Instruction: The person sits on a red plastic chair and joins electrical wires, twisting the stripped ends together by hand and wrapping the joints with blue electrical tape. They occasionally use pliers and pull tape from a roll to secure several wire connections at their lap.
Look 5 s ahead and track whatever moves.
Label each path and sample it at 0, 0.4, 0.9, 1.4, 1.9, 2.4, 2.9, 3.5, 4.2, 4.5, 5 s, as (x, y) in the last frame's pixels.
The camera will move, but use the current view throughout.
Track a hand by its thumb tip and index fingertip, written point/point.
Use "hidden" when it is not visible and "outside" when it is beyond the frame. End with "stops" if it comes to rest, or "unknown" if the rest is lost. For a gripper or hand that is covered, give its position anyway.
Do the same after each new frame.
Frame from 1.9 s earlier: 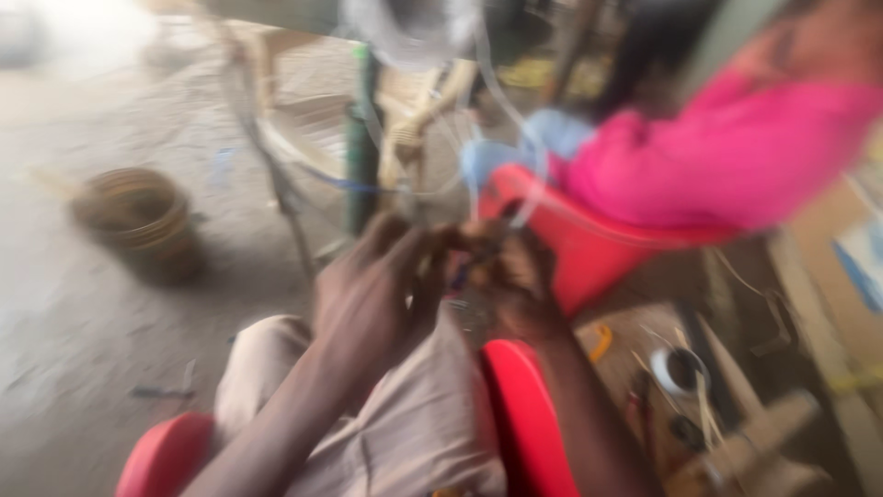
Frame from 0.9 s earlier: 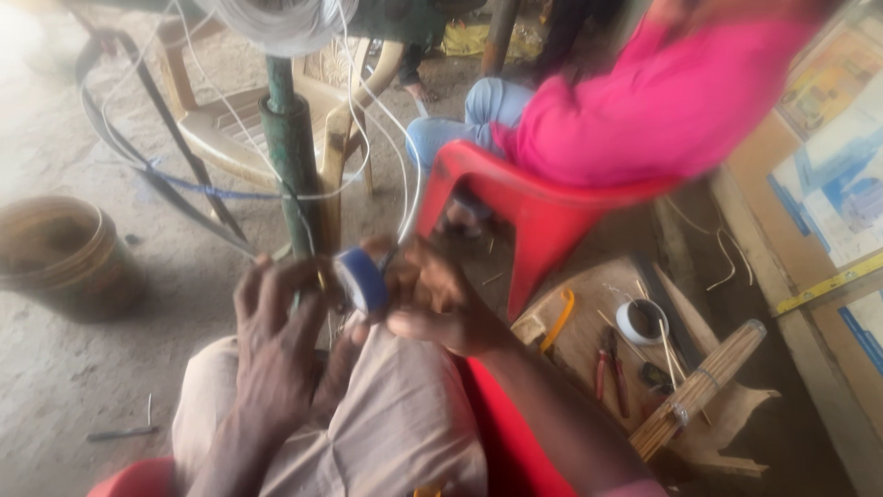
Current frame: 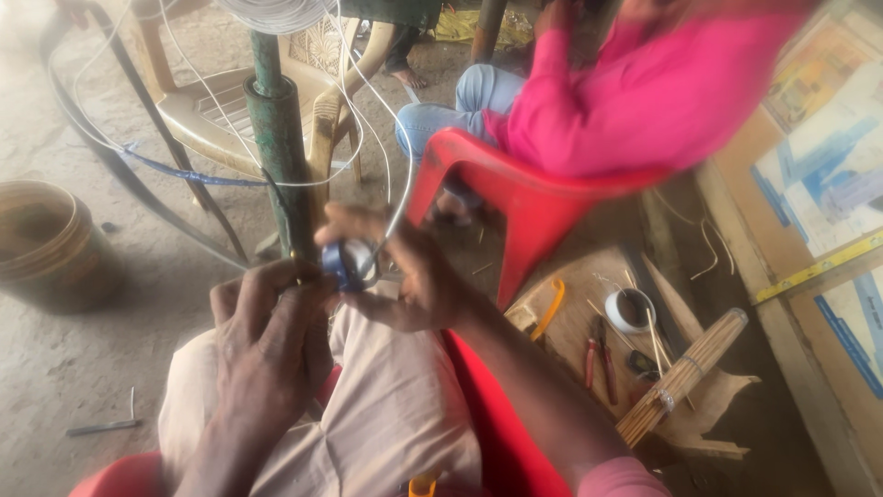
blue electrical tape roll: (350, 265) (311, 284) (302, 249) (337, 287) (305, 290) (274, 264) (282, 262) (242, 261) (273, 254) (271, 307) (260, 303)
grey cable spliced to white wires: (315, 280) (283, 272) (285, 273) (294, 276) (283, 283) (260, 285) (266, 288) (240, 297) (243, 301) (238, 294) (228, 291)
left hand: (327, 306)/(332, 285) (313, 310)/(304, 283) (295, 257)/(300, 278) (302, 289)/(306, 281) (302, 303)/(288, 276) (278, 309)/(277, 301) (265, 261)/(248, 308) (248, 299)/(239, 305) (249, 303)/(246, 301) (226, 295)/(230, 291) (217, 293)/(221, 289)
right hand: (341, 299)/(339, 209) (366, 318)/(350, 237) (314, 283)/(324, 198) (347, 311)/(339, 218) (300, 262)/(309, 202) (302, 239)/(309, 218) (292, 299)/(300, 195) (283, 279)/(287, 227) (253, 241)/(265, 212) (280, 308)/(279, 241) (261, 285)/(262, 212)

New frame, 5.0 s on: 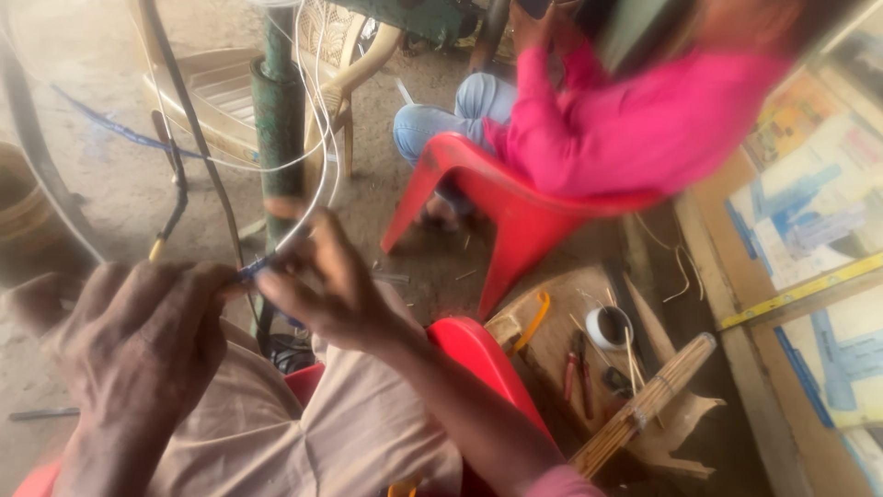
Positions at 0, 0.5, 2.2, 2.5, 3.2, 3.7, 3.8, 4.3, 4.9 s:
blue electrical tape roll: (262, 293) (251, 288) hidden hidden (257, 248) (254, 231) (259, 245) (244, 225) (244, 227)
grey cable spliced to white wires: (228, 279) (200, 271) (147, 228) (159, 231) (190, 252) (203, 265) (195, 259) (193, 257) (200, 253)
left hand: (215, 280)/(220, 276) (201, 273)/(204, 259) unknown
right hand: (265, 276)/(271, 200) (238, 248)/(255, 167) (140, 290)/(153, 237) (147, 223)/(164, 210) (213, 246)/(220, 175) (206, 217)/(225, 182) (221, 240)/(229, 176) (203, 224)/(235, 184) (199, 217)/(217, 165)

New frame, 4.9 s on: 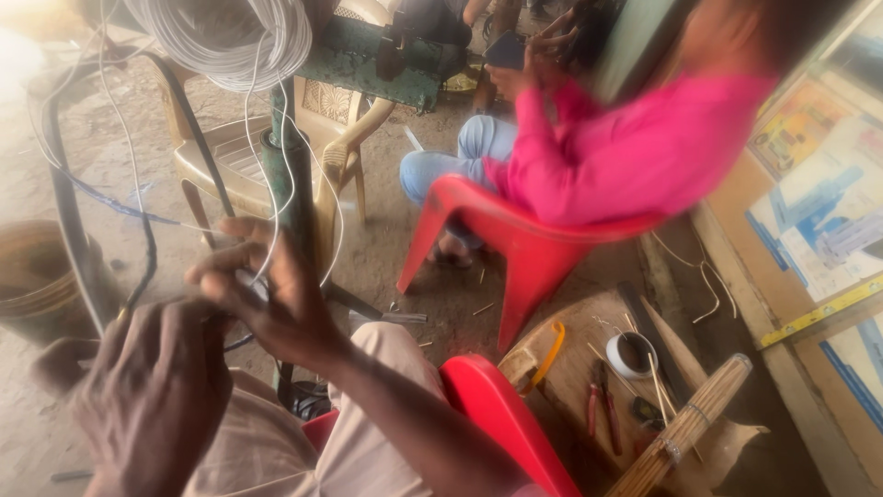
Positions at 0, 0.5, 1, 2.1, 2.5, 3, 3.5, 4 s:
blue electrical tape roll: (252, 287) (212, 270) (205, 278) (262, 272) (286, 289) (266, 284) (458, 314) (491, 318)
grey cable spliced to white wires: (214, 315) (208, 311) (213, 311) (237, 292) (244, 297) (238, 296) (225, 305) (177, 334)
left hand: (211, 325)/(198, 316) (208, 320)/(205, 327) (206, 323)/(202, 333) (256, 285)/(233, 293) (231, 291)/(229, 301) (222, 310)/(222, 319) (243, 309)/(227, 311) (112, 338)/(89, 322)
right hand: (210, 283)/(227, 233) (233, 281)/(242, 239) (223, 296)/(254, 218) (279, 265)/(264, 214) (283, 259)/(280, 217) (264, 299)/(253, 285) (446, 324)/(454, 292) (506, 297)/(482, 314)

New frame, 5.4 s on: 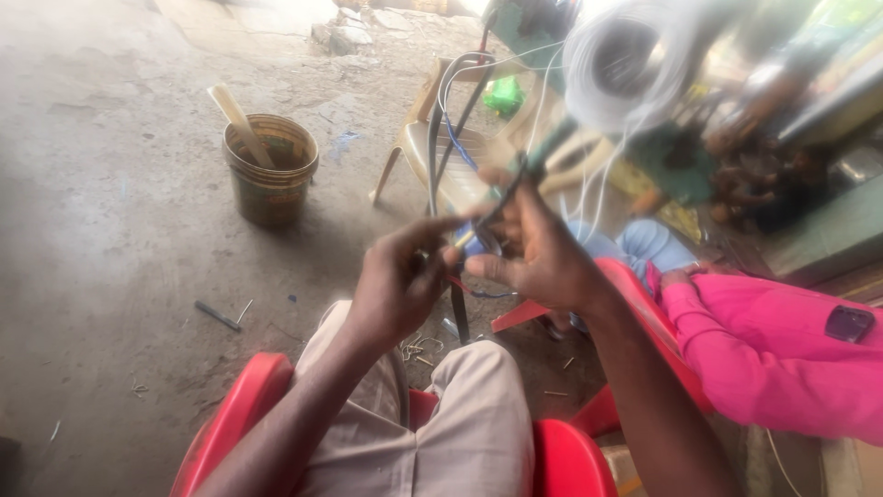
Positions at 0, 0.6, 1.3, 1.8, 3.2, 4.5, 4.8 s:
blue electrical tape roll: (476, 242) (460, 239) (494, 237) (456, 192) (475, 230) (490, 243) (478, 215)
grey cable spliced to white wires: (458, 246) (453, 256) (473, 230) (458, 226) (459, 231) (461, 234) (458, 222)
left hand: (452, 253)/(456, 225) (481, 272)/(467, 242) (458, 249)/(471, 228) (460, 218)/(453, 224) (454, 240)/(455, 232) (440, 234)/(449, 228) (460, 183)/(461, 217)
right hand: (474, 266)/(488, 174) (493, 251)/(485, 179) (498, 250)/(507, 161) (494, 222)/(491, 173) (485, 230)/(482, 168) (499, 239)/(478, 186) (471, 243)/(477, 173)

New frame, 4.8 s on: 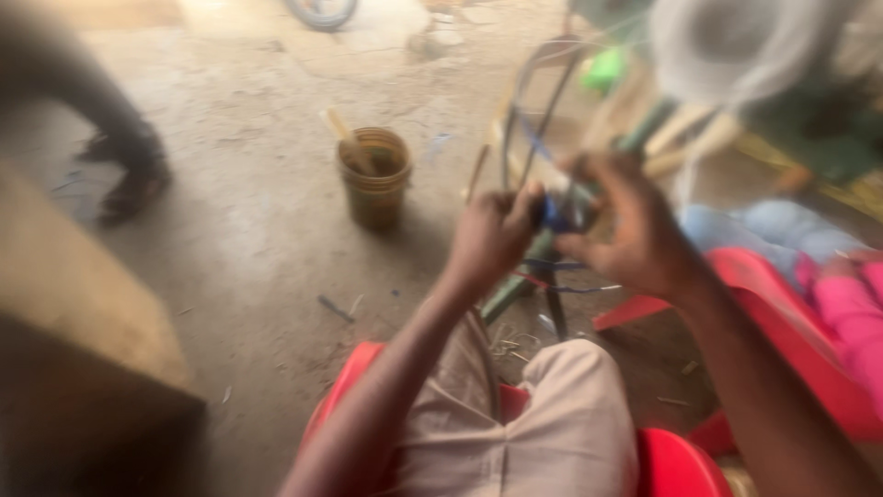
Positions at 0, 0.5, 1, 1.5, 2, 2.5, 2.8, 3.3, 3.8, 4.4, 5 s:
blue electrical tape roll: (563, 211) (532, 189) (563, 243) (554, 211) (522, 192) (565, 214) (544, 175) (599, 212) (594, 189) (596, 188) (590, 165)
grey cable spliced to white wires: (541, 221) (525, 233) (539, 228) (537, 210) (533, 221) (543, 216) (545, 214) (556, 201) (562, 200) (566, 193) (565, 174)
left hand: (542, 181)/(545, 214) (529, 244)/(524, 232) (521, 227)/(532, 224) (539, 182)/(531, 225) (526, 215)/(529, 208) (525, 208)/(532, 209) (545, 182)/(545, 209) (533, 206)/(547, 205) (553, 192)/(551, 196) (573, 168)/(561, 210) (566, 156)/(555, 199)
right hand: (556, 241)/(560, 168) (582, 240)/(560, 159) (563, 232)/(567, 155) (567, 233)/(566, 143) (601, 231)/(570, 151) (571, 230)/(561, 147) (591, 217)/(565, 153) (611, 202)/(570, 158) (592, 207)/(586, 140) (587, 205)/(581, 154) (593, 187)/(593, 141)

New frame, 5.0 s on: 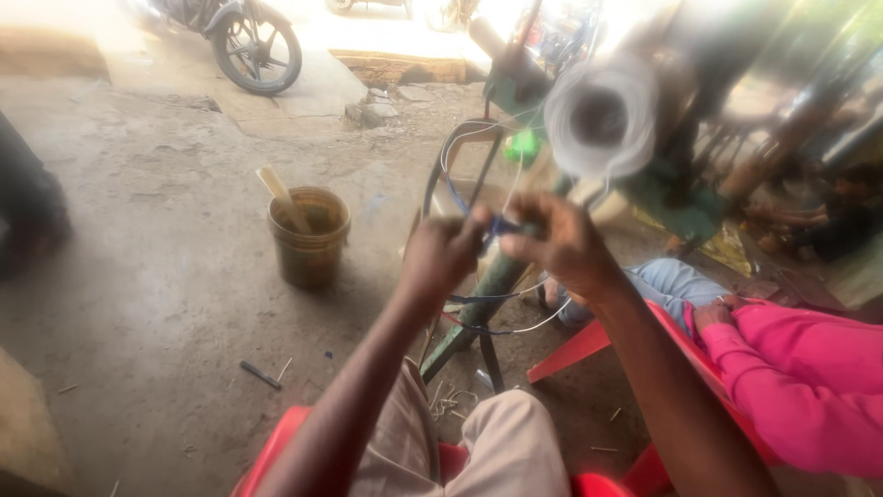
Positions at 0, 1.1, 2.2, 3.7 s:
blue electrical tape roll: (506, 228) (523, 244) (510, 222) (552, 242)
grey cable spliced to white wires: (486, 235) (503, 253) (520, 254) (516, 256)
left hand: (485, 220)/(478, 257) (502, 253)/(500, 255) (522, 257)/(517, 255) (520, 256)/(505, 257)
right hand: (509, 246)/(507, 207) (531, 247)/(515, 206) (531, 208)/(535, 207) (558, 195)/(530, 193)

